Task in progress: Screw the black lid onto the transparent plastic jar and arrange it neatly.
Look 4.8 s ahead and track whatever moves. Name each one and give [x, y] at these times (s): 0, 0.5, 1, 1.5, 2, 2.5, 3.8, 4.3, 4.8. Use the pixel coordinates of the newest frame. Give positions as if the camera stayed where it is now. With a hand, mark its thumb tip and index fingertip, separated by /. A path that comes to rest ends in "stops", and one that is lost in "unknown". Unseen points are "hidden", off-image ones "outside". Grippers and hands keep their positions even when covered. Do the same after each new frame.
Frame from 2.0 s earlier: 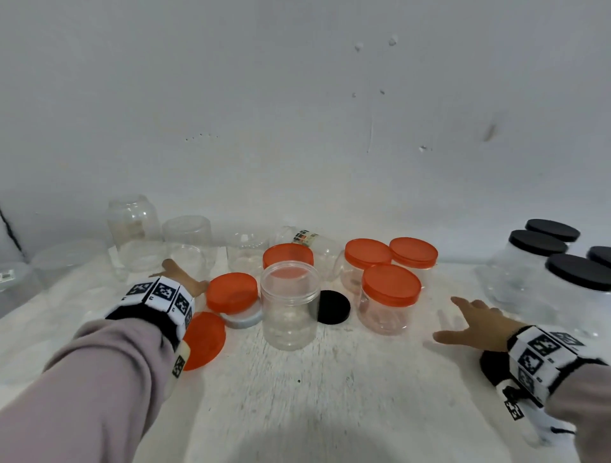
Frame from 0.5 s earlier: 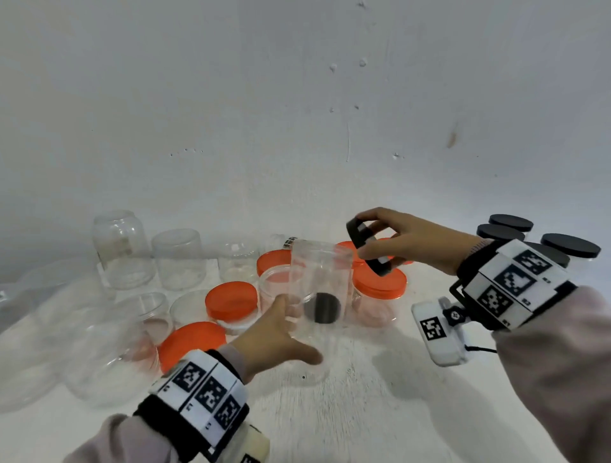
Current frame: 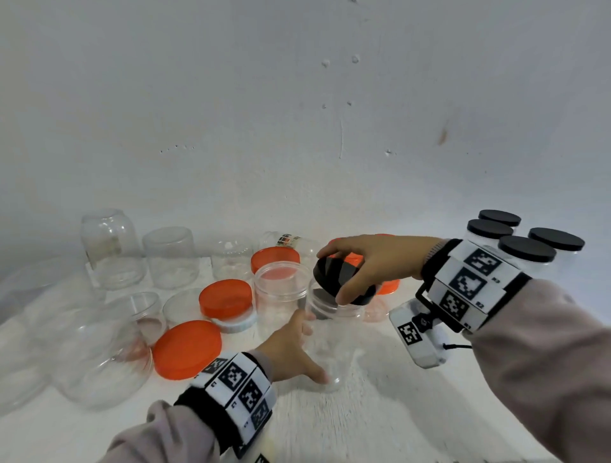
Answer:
black screw lid: [342, 280] [340, 290] stops
left hand: [332, 378]/[316, 316] [353, 337]/[325, 284] stops
right hand: [332, 298]/[313, 259] [333, 317]/[308, 275] [315, 315]/[319, 281] [317, 317]/[321, 282] [322, 320]/[314, 282] [332, 320]/[309, 278] [313, 316]/[320, 281] [313, 316]/[316, 281] [316, 318]/[312, 280]

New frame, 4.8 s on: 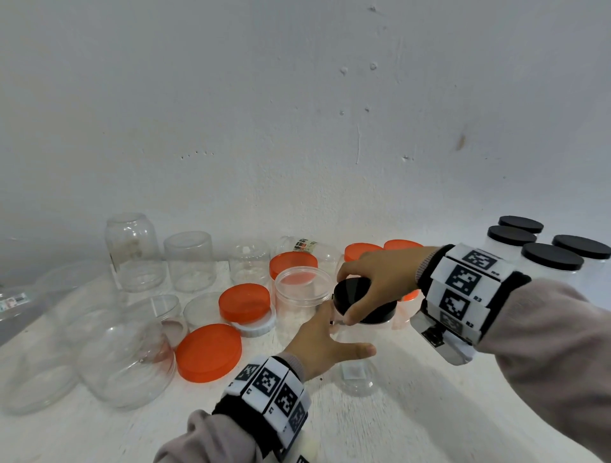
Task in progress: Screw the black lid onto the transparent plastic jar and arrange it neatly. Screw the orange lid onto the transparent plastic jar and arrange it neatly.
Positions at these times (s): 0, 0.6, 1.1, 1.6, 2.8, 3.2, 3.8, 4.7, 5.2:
tall clear plastic jar: [361, 350] [360, 351] [360, 350] [360, 351] [363, 354] [473, 302] [469, 294] hidden hidden
black screw lid: [365, 300] [365, 300] [364, 300] [364, 300] [377, 300] [482, 261] [477, 253] hidden hidden
wide clear plastic jar: [126, 357] [126, 357] [126, 357] [126, 357] [126, 357] [126, 357] [128, 358] [113, 336] [109, 341]
left hand: [376, 345]/[347, 294] [375, 345]/[349, 295] [376, 345]/[349, 295] [373, 345]/[349, 296] [299, 329]/[299, 303] [167, 349]/[156, 299] [160, 355]/[130, 297] [121, 327]/[96, 293] [114, 331]/[88, 308]
right hand: [341, 324]/[334, 285] [349, 328]/[330, 279] [345, 324]/[335, 282] [347, 323]/[336, 277] [359, 320]/[355, 282] [464, 277]/[482, 255] [465, 264]/[475, 260] [199, 362]/[204, 317] [203, 384]/[199, 317]

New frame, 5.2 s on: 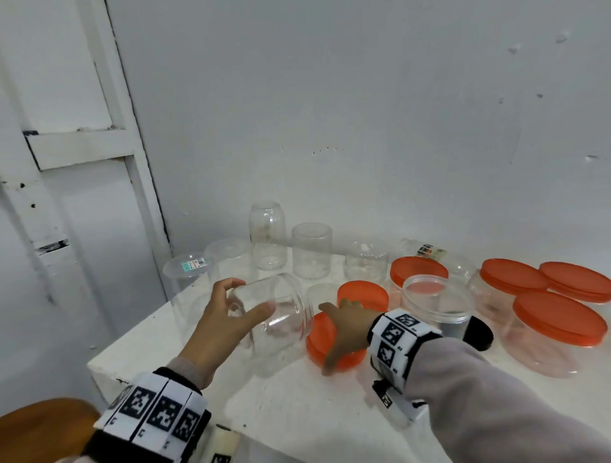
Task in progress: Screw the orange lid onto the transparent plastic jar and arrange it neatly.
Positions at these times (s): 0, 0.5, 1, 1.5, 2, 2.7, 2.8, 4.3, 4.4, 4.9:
wide clear plastic jar: [272, 313] [307, 322] [348, 344] [355, 362] [351, 370] [351, 375] stops
large orange screw lid: [332, 342] [362, 288] [371, 299] [362, 325] [357, 336] stops
left hand: [271, 304]/[248, 279] [315, 324]/[283, 301] [362, 364]/[320, 321] [367, 384]/[345, 325] [370, 384]/[334, 323] stops
right hand: [325, 370]/[321, 305] [360, 319]/[354, 253] [369, 332]/[352, 264] [361, 359]/[326, 291] [361, 372]/[320, 307] [350, 365]/[321, 309] [342, 363]/[325, 308] [340, 367]/[330, 303] [348, 374]/[324, 307] [340, 372]/[325, 306]

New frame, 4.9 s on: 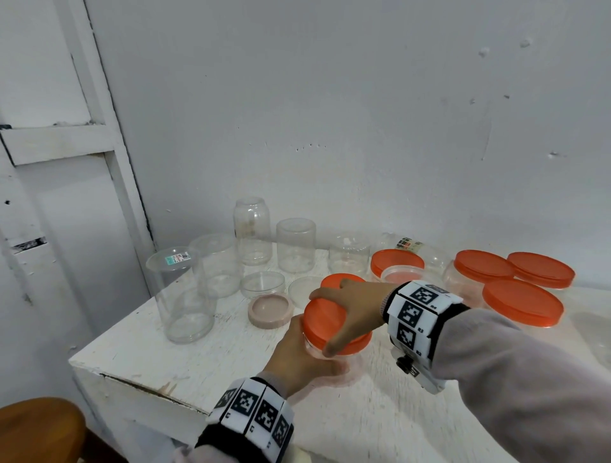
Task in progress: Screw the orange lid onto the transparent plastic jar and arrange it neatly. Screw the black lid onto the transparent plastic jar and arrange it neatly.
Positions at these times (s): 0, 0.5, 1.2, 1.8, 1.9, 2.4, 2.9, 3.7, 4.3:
wide clear plastic jar: [333, 361] [332, 362] [443, 394] [568, 384] [567, 382] [581, 385] hidden hidden hidden
large orange screw lid: [336, 326] [332, 325] [450, 358] [580, 350] [578, 348] [605, 353] [605, 353] hidden hidden
tall clear plastic jar with sticker: [181, 296] [181, 296] [181, 296] [195, 292] [206, 288] [292, 273] [314, 293] [336, 296] [337, 313]
black screw lid: hidden [452, 316] [452, 316] [452, 316] [452, 316] [452, 318] [439, 316] [459, 251] [377, 247]
left hand: [350, 366]/[316, 312] [349, 367]/[316, 313] [218, 253]/[181, 220] [209, 266]/[180, 233] [211, 257]/[185, 224] [259, 247]/[241, 241] [291, 292]/[282, 311] [327, 314]/[320, 324] [349, 352]/[322, 309]
right hand: [320, 357]/[307, 296] [310, 347]/[315, 290] [444, 392]/[429, 317] [551, 356]/[579, 321] [549, 352]/[577, 320] [447, 310]/[453, 284] [429, 325]/[437, 302] [449, 279]/[460, 233] [365, 270]/[364, 218]

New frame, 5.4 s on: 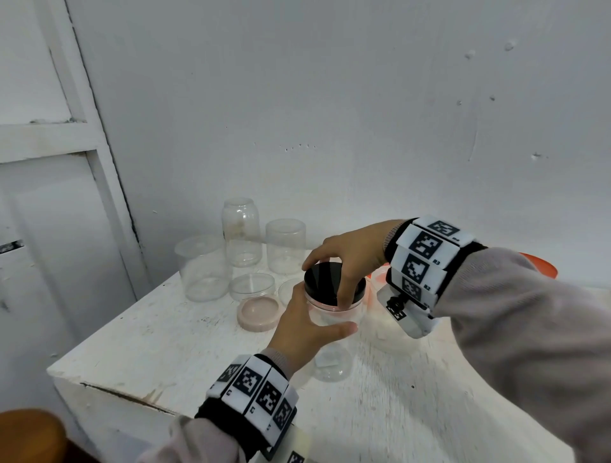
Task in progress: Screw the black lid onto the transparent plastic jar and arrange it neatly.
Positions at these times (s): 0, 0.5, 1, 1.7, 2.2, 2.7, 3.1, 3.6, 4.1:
right hand: [337, 308]/[302, 271] [312, 304]/[316, 271] [316, 308]/[305, 273] [314, 307]/[306, 271] [304, 301]/[323, 273] [318, 312]/[313, 274] [336, 314]/[305, 270] [324, 317]/[306, 268] [319, 313]/[307, 267]

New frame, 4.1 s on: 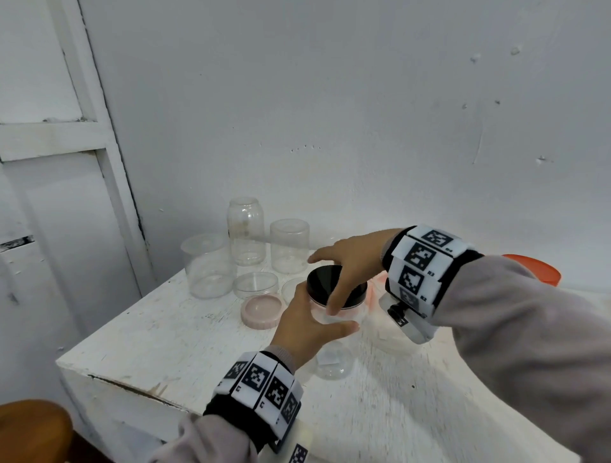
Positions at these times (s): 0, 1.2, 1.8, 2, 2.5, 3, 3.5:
right hand: [322, 311]/[310, 266] [329, 312]/[303, 274] [313, 308]/[317, 274] [310, 306]/[322, 272] stops

